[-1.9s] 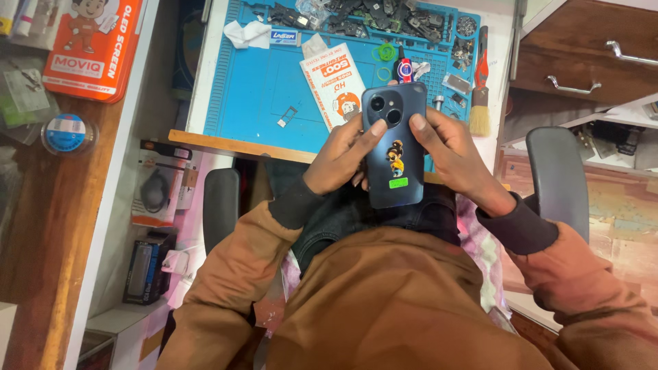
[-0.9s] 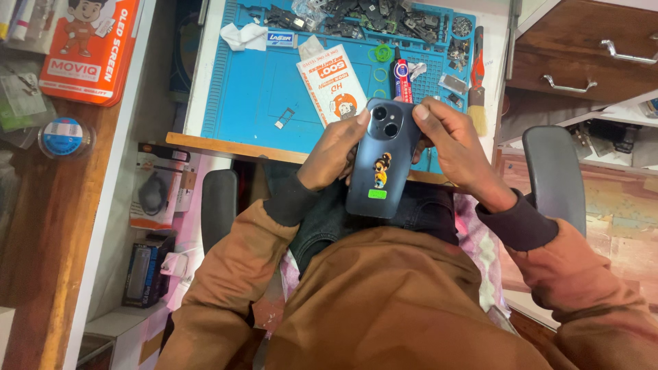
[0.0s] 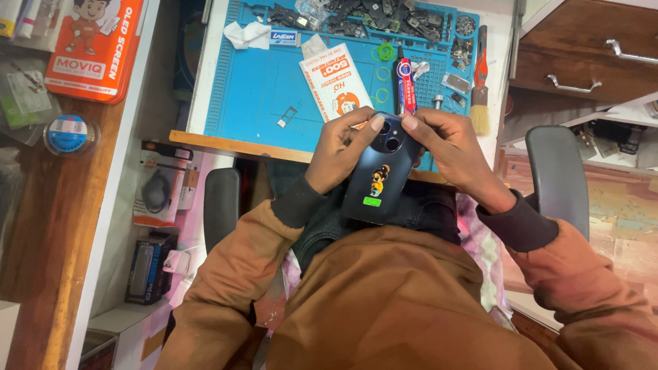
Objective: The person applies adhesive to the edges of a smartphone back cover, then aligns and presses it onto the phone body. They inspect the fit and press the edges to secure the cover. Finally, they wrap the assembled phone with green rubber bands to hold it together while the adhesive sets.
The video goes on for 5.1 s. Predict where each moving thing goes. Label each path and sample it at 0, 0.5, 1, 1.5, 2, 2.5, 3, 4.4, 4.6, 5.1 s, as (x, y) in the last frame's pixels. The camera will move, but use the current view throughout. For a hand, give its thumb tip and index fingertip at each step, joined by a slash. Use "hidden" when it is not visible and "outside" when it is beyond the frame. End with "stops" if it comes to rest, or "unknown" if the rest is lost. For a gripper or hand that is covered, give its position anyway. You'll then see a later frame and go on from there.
blue smartphone: (382, 170) (378, 172) (391, 149) (397, 145) (415, 113) stops
left hand: (378, 123)/(389, 123) (369, 118)/(381, 132) (382, 125)/(391, 108) (387, 132)/(389, 103) (390, 138)/(395, 96) (398, 156)/(398, 93) (380, 132)/(396, 97) (405, 166)/(401, 93) (403, 173)/(401, 93) (403, 166)/(395, 96)
right hand: (411, 123)/(409, 144) (402, 129)/(389, 141) (432, 99)/(408, 106) (422, 107)/(404, 115) (442, 89)/(419, 109) (436, 92)/(421, 110) (436, 92)/(421, 108) (437, 94)/(422, 108) (439, 93)/(424, 109) (433, 95)/(416, 106)

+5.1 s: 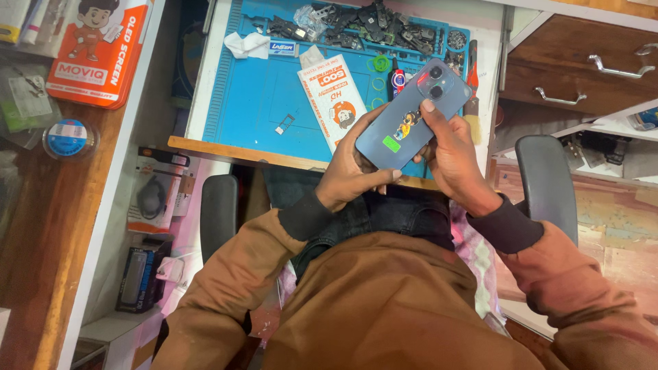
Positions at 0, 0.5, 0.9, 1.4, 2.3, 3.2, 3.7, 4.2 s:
blue smartphone: (413, 118) (413, 118) (413, 118) (410, 117) (407, 121) (372, 158) (381, 151) (318, 107)
left hand: (400, 172)/(392, 104) (400, 160)/(388, 106) (397, 152)/(389, 104) (373, 132)/(383, 109) (417, 181)/(414, 136) (365, 124)/(365, 91) (361, 132)/(377, 108) (295, 90)/(324, 78)
right hand: (429, 104)/(413, 114) (428, 107)/(412, 116) (429, 106)/(413, 116) (426, 109)/(411, 119) (417, 127)/(400, 115) (378, 164)/(362, 149) (405, 131)/(385, 149) (395, 98)/(400, 91)

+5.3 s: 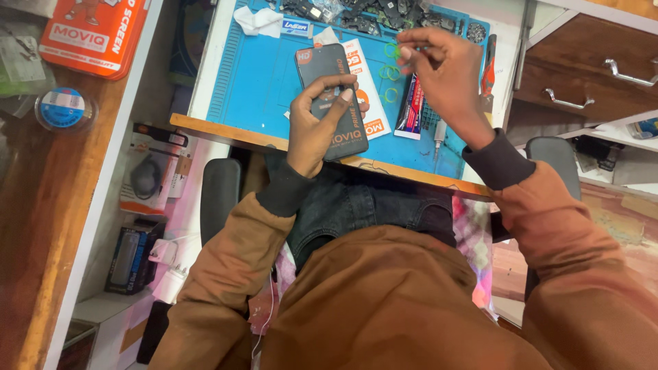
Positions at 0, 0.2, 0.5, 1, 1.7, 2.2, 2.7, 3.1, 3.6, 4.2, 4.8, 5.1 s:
blue smartphone: (332, 102) (332, 104) (322, 99) (308, 87) (370, 113) (370, 114) (355, 116) (321, 94) (313, 91) (318, 99) (319, 93) (324, 95)
green rubber band: (397, 53) (369, 75) (358, 96) (353, 106) (408, 86) (399, 104) (377, 105) (341, 88) (326, 85) (330, 95) (336, 85) (344, 88)
left hand: (351, 93)/(355, 81) (355, 97)/(356, 81) (348, 97)/(346, 98) (329, 87)/(328, 92) (382, 121)/(380, 94) (380, 133)/(381, 118) (370, 125)/(375, 104) (328, 82)/(334, 60) (305, 78)/(318, 54) (314, 78)/(324, 63) (272, 80)/(301, 46) (277, 81)/(317, 53)
right hand: (405, 48)/(401, 35) (377, 75)/(374, 58) (371, 92)/(362, 74) (379, 109)/(373, 114) (395, 125)/(392, 40) (391, 141)/(383, 91) (373, 154)/(357, 124) (376, 150)/(347, 149) (400, 90)/(381, 82) (354, 134)/(348, 88) (347, 152)/(350, 76) (338, 169)/(356, 78)

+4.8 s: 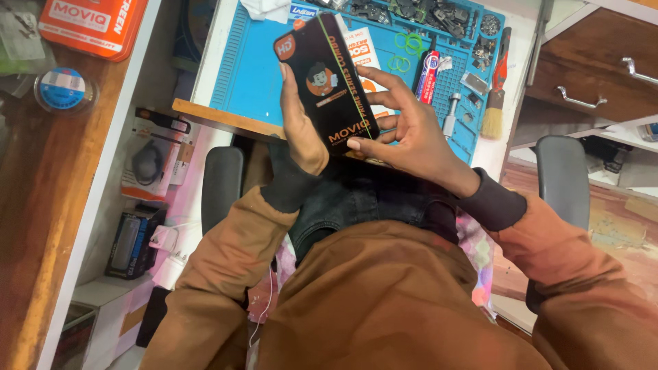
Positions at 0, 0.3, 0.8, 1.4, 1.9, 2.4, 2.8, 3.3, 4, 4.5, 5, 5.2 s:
blue smartphone: (327, 84) (332, 87) (369, 108) (348, 117) (350, 118) (338, 101) (351, 114) (371, 131) (332, 104) (328, 91) (360, 93) (361, 93)
green rubber band: (344, 77) (352, 80) (367, 79) (331, 112) (336, 115) (318, 69) (336, 105) (355, 121) (317, 110) (319, 94) (355, 100) (357, 95)
green rubber band: hidden hidden hidden hidden (395, 59) (367, 90) (404, 84) (405, 101) (348, 99) (341, 83) (371, 82) (373, 82)
left hand: (279, 69)/(310, 36) (284, 71)/(326, 44) (240, 48)/(311, 43) (322, 63)/(363, 51) (322, 68)/(349, 46) (360, 92)/(351, 100) (373, 112)/(344, 41) (370, 121)/(385, 118) (277, 64)/(354, 42) (282, 69)/(334, 45) (343, 90)/(361, 68) (354, 98)/(356, 70)
right hand: (353, 146)/(359, 68) (343, 163)/(365, 71) (397, 149)/(384, 74) (412, 70)/(410, 49) (398, 59)/(401, 52) (381, 87)/(374, 91) (405, 117)/(396, 54) (389, 137)/(381, 64) (372, 167)/(346, 159) (355, 150)/(361, 85) (353, 139)/(376, 78) (355, 136)/(378, 77)

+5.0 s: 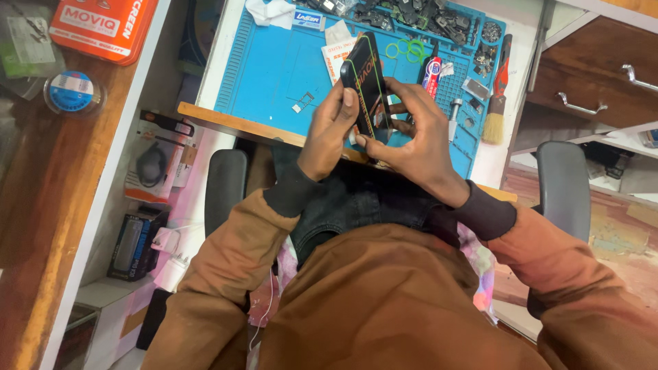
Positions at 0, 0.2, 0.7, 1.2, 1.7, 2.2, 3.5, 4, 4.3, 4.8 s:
blue smartphone: (367, 92) (368, 93) (386, 93) (393, 84) (381, 100) (372, 111) (344, 106) (349, 108) (350, 108) (357, 116)
green rubber band: (362, 100) (364, 95) (366, 96) (369, 98) (371, 99) (364, 113) (330, 108) (334, 111) (331, 110) (342, 115)
green rubber band: (378, 82) (380, 82) (381, 77) (384, 86) (386, 94) (374, 109) (359, 101) (362, 104) (363, 107) (374, 116)
red and blue glue tube: (431, 78) (431, 78) (431, 78) (431, 78) (431, 78) (431, 78) (431, 78) (431, 78) (436, 105) (417, 107)
left hand: (350, 90)/(369, 69) (362, 98)/(364, 70) (369, 96)/(368, 68) (374, 106)/(372, 58) (383, 110)/(356, 40) (369, 94)/(357, 44) (295, 56)/(338, 23) (298, 59)/(353, 44) (353, 94)/(334, 57) (338, 74)/(342, 42)
right hand: (360, 138)/(384, 78) (362, 136)/(386, 77) (387, 126)/(377, 83) (388, 121)/(395, 67) (396, 121)/(367, 105) (388, 137)/(361, 114) (375, 123)/(368, 95) (419, 95)/(424, 76) (451, 48)/(437, 38) (432, 51)/(430, 48)

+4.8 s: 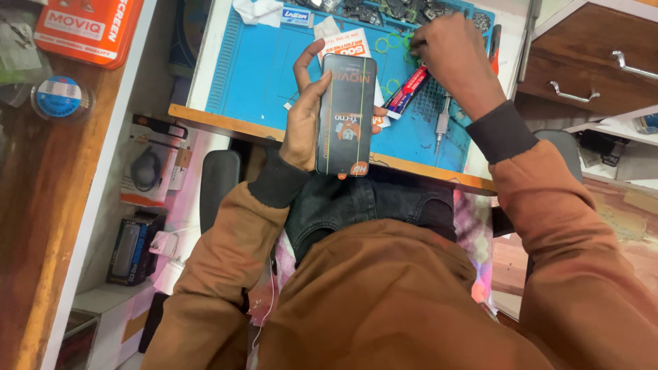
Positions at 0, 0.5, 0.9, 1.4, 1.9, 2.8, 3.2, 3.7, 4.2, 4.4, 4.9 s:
blue smartphone: (345, 115) (341, 114) (339, 116) (336, 112) (327, 102) (371, 181) (360, 133) (381, 142) (363, 174) (363, 175) (358, 166)
green rubber band: (330, 115) (326, 114) (325, 122) (325, 131) (316, 104) (361, 170) (337, 125) (359, 137) (353, 146) (350, 149) (345, 157)
green rubber band: (362, 115) (355, 113) (353, 115) (351, 115) (343, 97) (379, 191) (370, 134) (395, 144) (372, 186) (369, 187) (369, 174)
green rubber band: (413, 45) (432, 26) (409, 45) (363, 85) (380, 83) (393, 171) (425, 140) (434, 114) (395, 158) (388, 159) (383, 141)
left hand: (324, 74)/(327, 42) (339, 82)/(330, 46) (351, 90)/(357, 71) (351, 87)/(357, 92) (340, 91)/(332, 97) (394, 179)/(404, 97) (361, 110)/(354, 37) (383, 123)/(363, 52) (392, 178)/(413, 105) (389, 179)/(416, 107) (387, 152)/(398, 89)
right hand: (418, 47)/(417, 45) (434, 26)/(436, 32) (416, 40)/(409, 49) (368, 81)/(372, 78) (456, 44)/(430, 79) (409, 198)/(381, 156) (490, 185)/(453, 189) (435, 141)/(456, 58) (395, 182)/(385, 144) (391, 184)/(386, 160) (422, 105)/(413, 94)

